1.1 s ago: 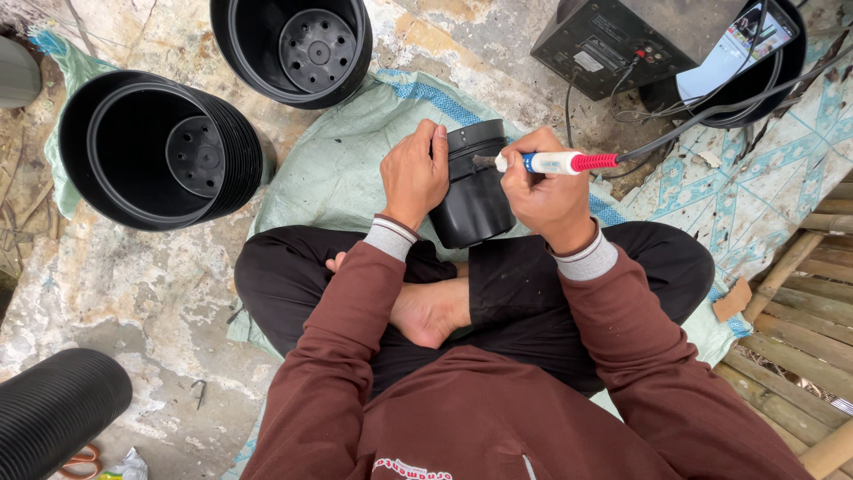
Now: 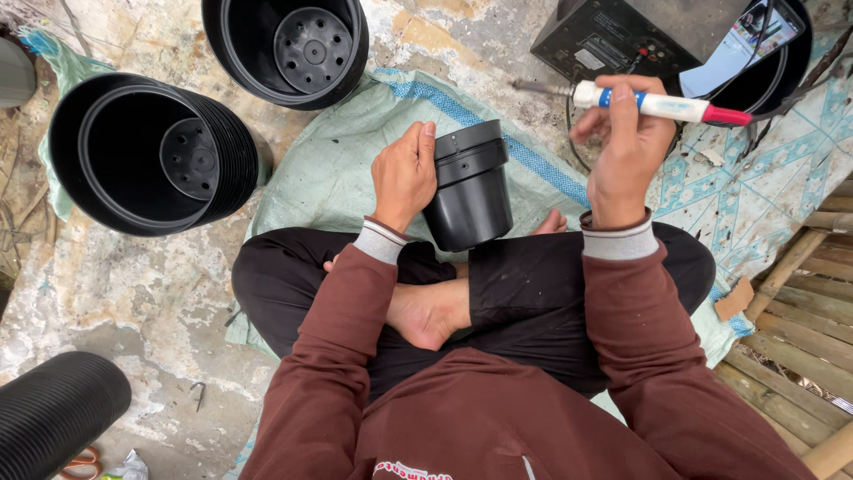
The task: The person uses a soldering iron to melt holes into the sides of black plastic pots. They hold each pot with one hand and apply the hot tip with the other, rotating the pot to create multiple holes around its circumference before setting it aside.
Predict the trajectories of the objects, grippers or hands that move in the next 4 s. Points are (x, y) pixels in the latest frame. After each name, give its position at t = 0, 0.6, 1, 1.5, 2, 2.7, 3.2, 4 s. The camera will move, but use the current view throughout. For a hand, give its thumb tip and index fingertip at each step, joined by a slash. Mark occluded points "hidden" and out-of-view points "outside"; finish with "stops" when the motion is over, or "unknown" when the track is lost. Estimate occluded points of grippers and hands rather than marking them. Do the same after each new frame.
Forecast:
black plastic pot: (467, 187) (486, 201) (487, 202) (464, 182) stops
white, blue and red soldering iron: (637, 103) (587, 104) (589, 104) (583, 169) (563, 170) (547, 173) (539, 167) (526, 165)
left hand: (431, 127)/(423, 154) (373, 127)/(418, 118) (457, 155)/(448, 175) (431, 122)/(428, 151) (433, 119)/(430, 148) stops
right hand: (624, 87)/(607, 86) (591, 89)/(562, 94) (579, 87)/(563, 91) (554, 150)/(549, 155) (535, 152)/(531, 157) (518, 152)/(520, 160) (508, 149)/(511, 158) (499, 151)/(504, 159)

